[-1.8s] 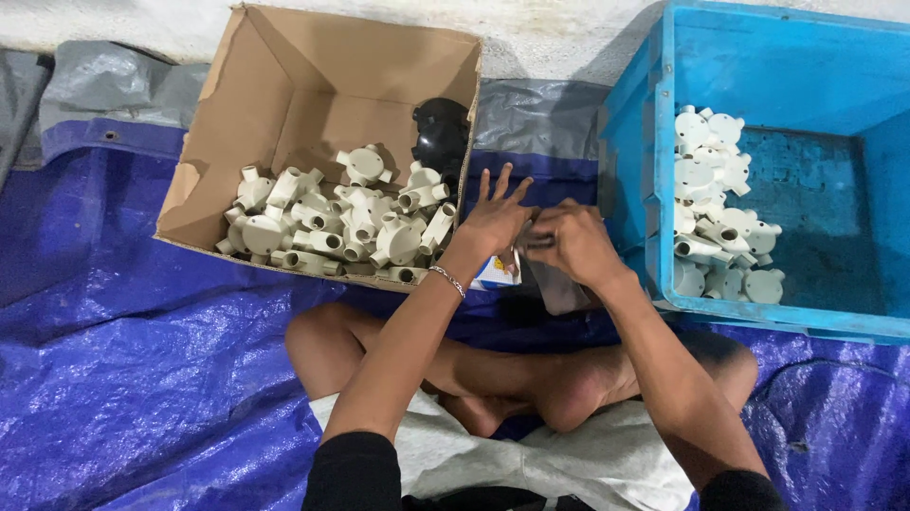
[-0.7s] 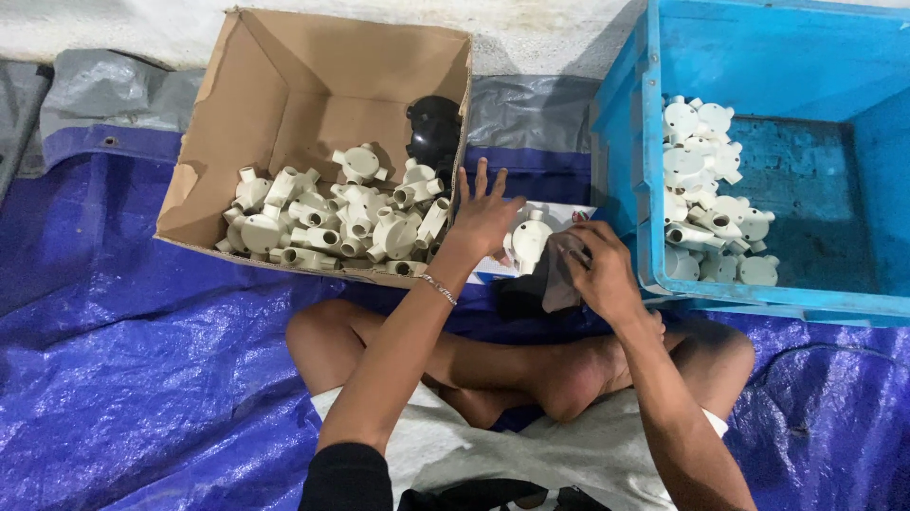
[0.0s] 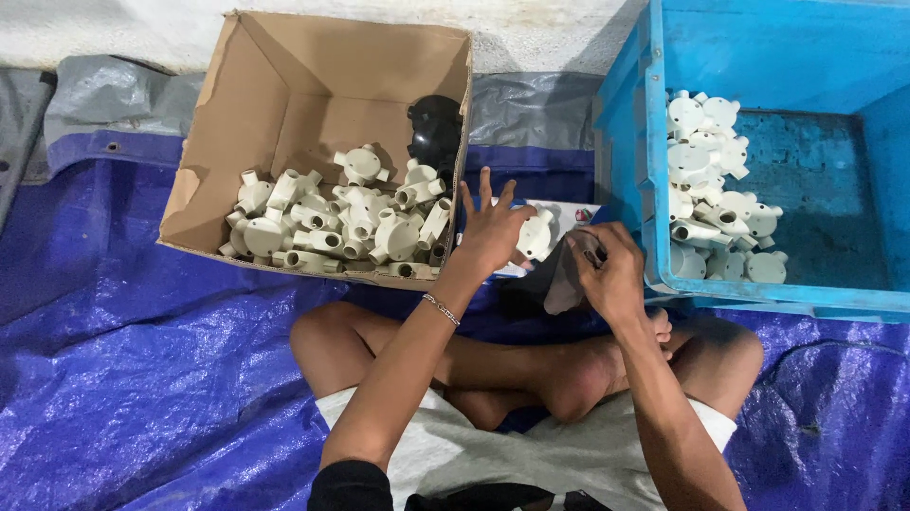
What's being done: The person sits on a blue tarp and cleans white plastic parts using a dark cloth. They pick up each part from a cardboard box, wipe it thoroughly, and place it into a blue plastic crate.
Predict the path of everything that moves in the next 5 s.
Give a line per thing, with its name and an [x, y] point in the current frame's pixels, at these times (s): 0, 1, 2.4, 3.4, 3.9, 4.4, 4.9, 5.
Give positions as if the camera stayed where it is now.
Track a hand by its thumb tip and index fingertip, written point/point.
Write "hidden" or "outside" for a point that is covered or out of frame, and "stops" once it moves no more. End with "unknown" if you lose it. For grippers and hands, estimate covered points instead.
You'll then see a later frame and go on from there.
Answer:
left hand: [528, 271]/[532, 213] [517, 264]/[532, 214] [517, 265]/[530, 215] [520, 252]/[530, 216] [530, 267]/[531, 216] stops
right hand: [573, 238]/[577, 226] [547, 262]/[544, 241] [546, 262]/[537, 244] [526, 251]/[530, 239] [549, 239]/[558, 232] [532, 234]/[537, 233] [532, 254]/[544, 243] [552, 226]/[562, 222]

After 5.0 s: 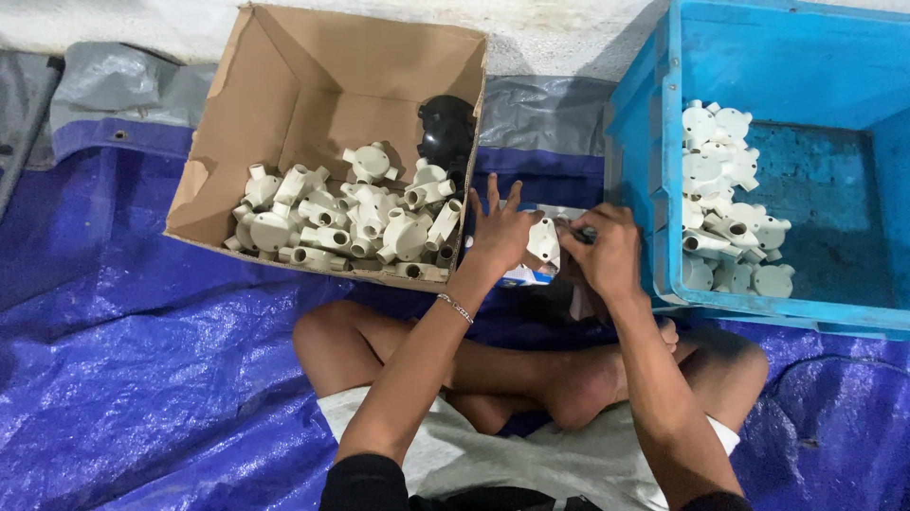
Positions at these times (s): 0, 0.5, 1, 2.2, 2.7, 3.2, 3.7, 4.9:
left hand: [543, 270]/[542, 216] [537, 262]/[540, 217] [542, 268]/[541, 215] [527, 248]/[544, 211] [535, 258]/[547, 211] [546, 271]/[543, 209] [540, 259]/[545, 212] [539, 234]/[527, 221]
right hand: [562, 231]/[573, 227] [540, 242]/[548, 239] [546, 254]/[561, 247] [539, 247]/[543, 243] [551, 228]/[558, 224] [549, 256]/[562, 251] [560, 230]/[572, 226] [586, 240]/[590, 241]

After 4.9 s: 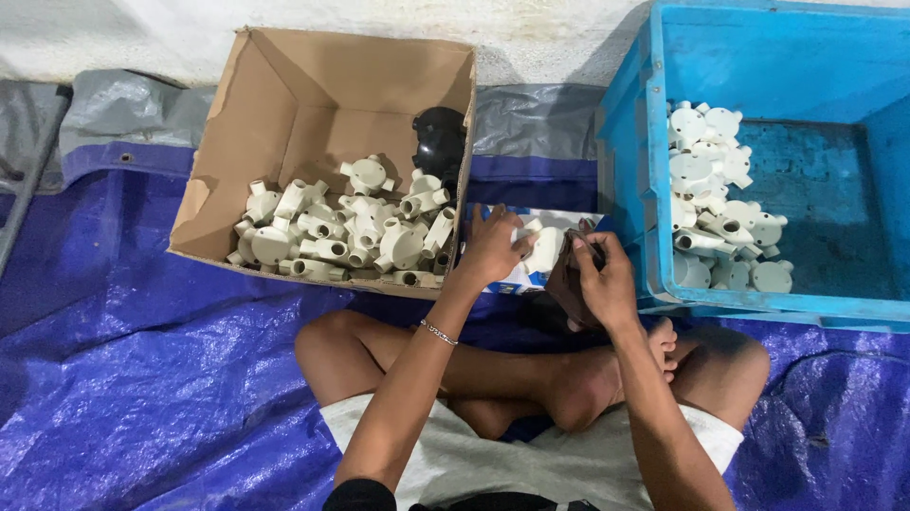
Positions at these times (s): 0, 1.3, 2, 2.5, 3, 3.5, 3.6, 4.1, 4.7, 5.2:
left hand: [534, 239]/[522, 227] [541, 284]/[534, 236] [538, 283]/[536, 236] [538, 280]/[533, 235] [529, 268]/[534, 234] [523, 275]/[533, 233] [529, 269]/[533, 235] [528, 273]/[536, 234] [530, 266]/[534, 232] [527, 273]/[535, 233]
right hand: [579, 243]/[582, 244] [548, 239]/[550, 232] [559, 241]/[559, 233] [549, 237]/[548, 228] [544, 244]/[545, 237] [536, 252]/[534, 247] [542, 266]/[542, 259] [553, 240]/[554, 234] [552, 253]/[554, 247] [536, 256]/[532, 251]

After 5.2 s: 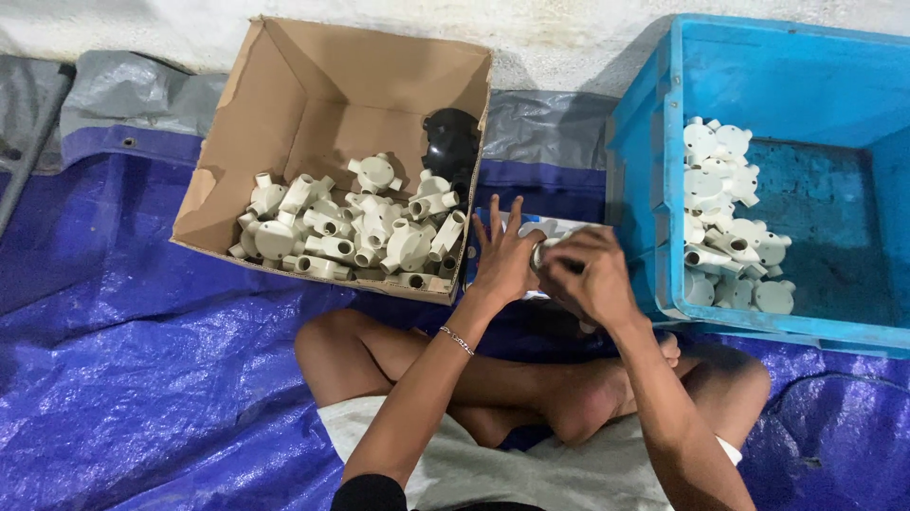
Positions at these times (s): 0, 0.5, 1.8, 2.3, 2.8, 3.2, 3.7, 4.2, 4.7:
left hand: [532, 281]/[542, 242] [533, 276]/[545, 242] [541, 286]/[548, 233] [539, 287]/[549, 237] [535, 287]/[533, 226] stops
right hand: [544, 265]/[541, 260] [564, 255]/[566, 249] [565, 262]/[563, 256] [543, 265]/[545, 251] [562, 243]/[569, 214] [554, 244]/[554, 222] [557, 242]/[558, 232] [547, 251]/[547, 241] [548, 251]/[546, 240]

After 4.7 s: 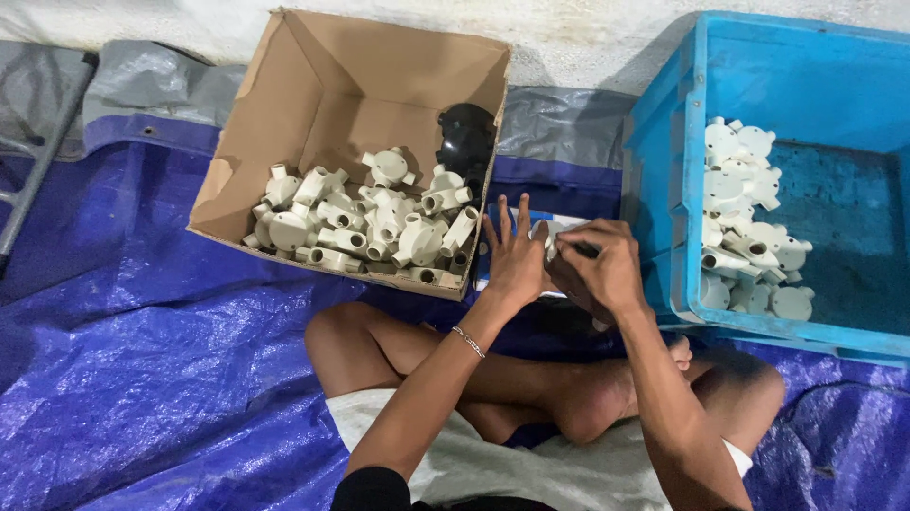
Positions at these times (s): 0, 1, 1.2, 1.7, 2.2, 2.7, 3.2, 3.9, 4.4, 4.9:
white plastic junction box: [552, 246] [552, 246] [557, 248] [554, 248] [567, 245] [569, 245] [571, 245] [566, 255] stops
dark brown cloth: [572, 278] [569, 277] [572, 277] [573, 273] [578, 265] [578, 266] [581, 269] [592, 252] stops
left hand: [545, 282]/[544, 225] [548, 272]/[545, 226] [552, 275]/[544, 225] [552, 277]/[545, 226] [548, 271]/[546, 224] [555, 275]/[542, 225] [550, 276]/[545, 225] [567, 282]/[545, 223] [566, 282]/[544, 223] [554, 274]/[543, 224]
right hand: [562, 249]/[560, 237] [557, 256]/[553, 248] [569, 248]/[567, 240] [561, 260]/[558, 258] [554, 270]/[550, 261] [554, 266]/[551, 259] [560, 267]/[556, 258] [577, 246]/[574, 237] [569, 241]/[567, 233] [570, 247]/[566, 239]

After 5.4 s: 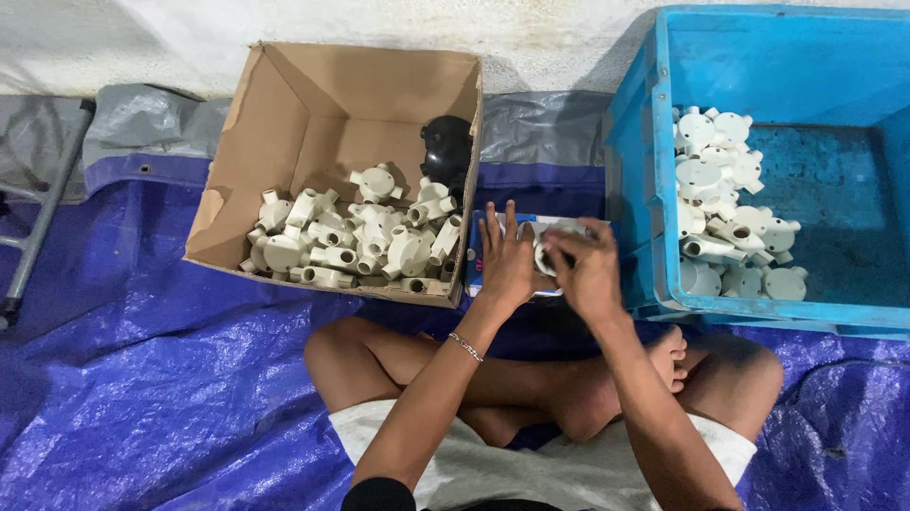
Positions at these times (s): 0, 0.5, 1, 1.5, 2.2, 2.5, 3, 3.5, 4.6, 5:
dark brown cloth: [566, 250] [561, 260] [568, 271] [588, 267] [563, 248] [566, 233] [547, 246] [545, 237] [549, 238] [550, 258]
left hand: [548, 277]/[525, 225] [533, 267]/[525, 227] [556, 279]/[518, 227] [548, 279]/[529, 219] [544, 274]/[531, 226] [556, 261]/[538, 231] [548, 258]/[514, 193] [543, 267]/[537, 239] [532, 255]/[527, 239] [546, 269]/[540, 243]
right hand: [547, 247]/[545, 240] [541, 261]/[538, 255] [560, 251]/[567, 244] [585, 247]/[591, 258] [558, 233]/[560, 220] [563, 226]/[565, 212] [546, 253]/[547, 244] [542, 226]/[542, 217] [549, 271]/[546, 254] [546, 236]/[547, 226]

